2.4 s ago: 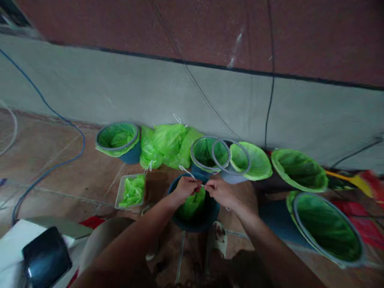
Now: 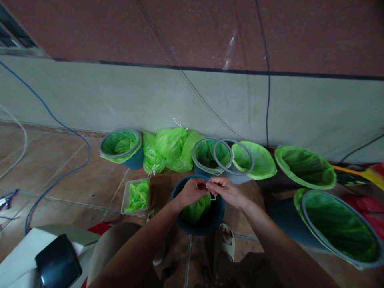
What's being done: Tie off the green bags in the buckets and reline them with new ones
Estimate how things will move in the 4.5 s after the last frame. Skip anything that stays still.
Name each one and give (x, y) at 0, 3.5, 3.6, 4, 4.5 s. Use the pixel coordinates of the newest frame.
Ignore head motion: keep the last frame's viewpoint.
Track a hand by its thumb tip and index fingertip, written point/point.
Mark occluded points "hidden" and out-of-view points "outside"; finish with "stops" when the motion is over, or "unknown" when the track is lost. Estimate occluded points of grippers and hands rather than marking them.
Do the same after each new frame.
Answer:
filled green drawstring bag: (196, 207) (163, 158) (161, 162) (157, 172) (165, 171)
left hand: (213, 192)/(210, 192) (107, 161)/(113, 160) (115, 173)/(120, 173) (146, 189)/(144, 185) (140, 206)/(136, 199)
right hand: (207, 183)/(212, 193) (170, 136)/(168, 137) unknown

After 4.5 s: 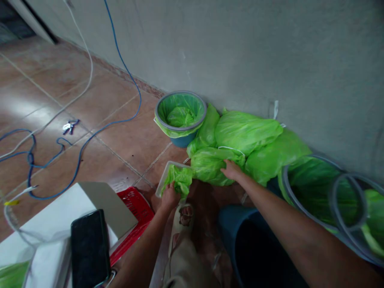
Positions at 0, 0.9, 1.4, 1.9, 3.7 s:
filled green drawstring bag: (216, 166) (222, 171) stops
left hand: (177, 194)/(174, 182) (170, 191)/(170, 187) unknown
right hand: (221, 169)/(224, 160) (191, 185)/(207, 159) unknown

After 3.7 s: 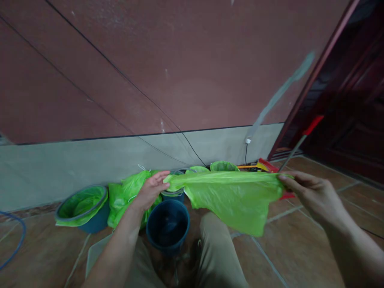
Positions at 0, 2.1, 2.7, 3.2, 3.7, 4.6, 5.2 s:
empty green bin liner: (231, 196) (225, 221) (230, 253) (229, 255) (228, 249) (205, 234) (192, 215)
left hand: (172, 186)/(171, 174) (162, 222)/(169, 223) outside (210, 278)/(218, 263) (198, 207)/(202, 206) (167, 188)/(170, 187) (150, 184)/(154, 182)

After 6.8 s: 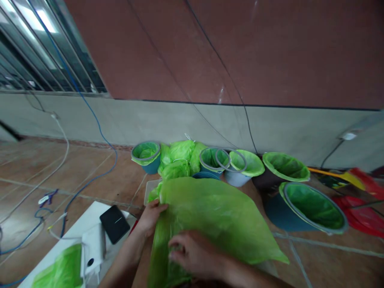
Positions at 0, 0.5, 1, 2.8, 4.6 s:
empty green bin liner: (207, 220) (182, 227) (181, 224) (184, 212) (210, 190)
left hand: (171, 206)/(170, 201) (148, 213)/(149, 207) (140, 210)/(140, 202) (149, 198)/(157, 203) (207, 187)/(211, 187)

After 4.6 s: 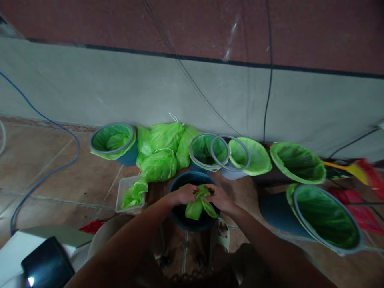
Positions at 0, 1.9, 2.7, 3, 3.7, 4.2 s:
empty green bin liner: (200, 203) (198, 216) (198, 214) (198, 218) stops
left hand: (196, 200)/(201, 199) (172, 191)/(174, 189) (186, 187)/(186, 188) (194, 188)/(191, 191) (188, 184)/(187, 187) (197, 187)/(197, 182)

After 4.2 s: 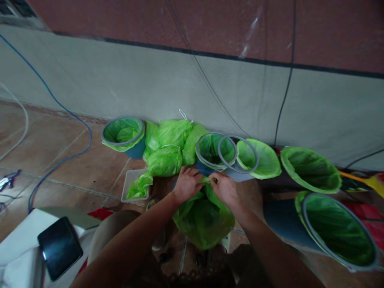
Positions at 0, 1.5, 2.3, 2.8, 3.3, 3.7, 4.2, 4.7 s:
empty green bin liner: (203, 216) (205, 204) (208, 201) (207, 206) (207, 208) (207, 212) stops
left hand: (203, 184)/(203, 179) (190, 174)/(192, 176) (185, 174)/(187, 173) (200, 180)/(200, 182) (190, 176)/(196, 176) (202, 181)/(202, 180) (197, 180)/(202, 181) (199, 179)/(201, 182)
right hand: (211, 180)/(209, 180) (222, 180)/(220, 177) (236, 185)/(236, 183) (213, 180)/(211, 182) (220, 183)/(219, 177) (213, 180)/(208, 180) stops

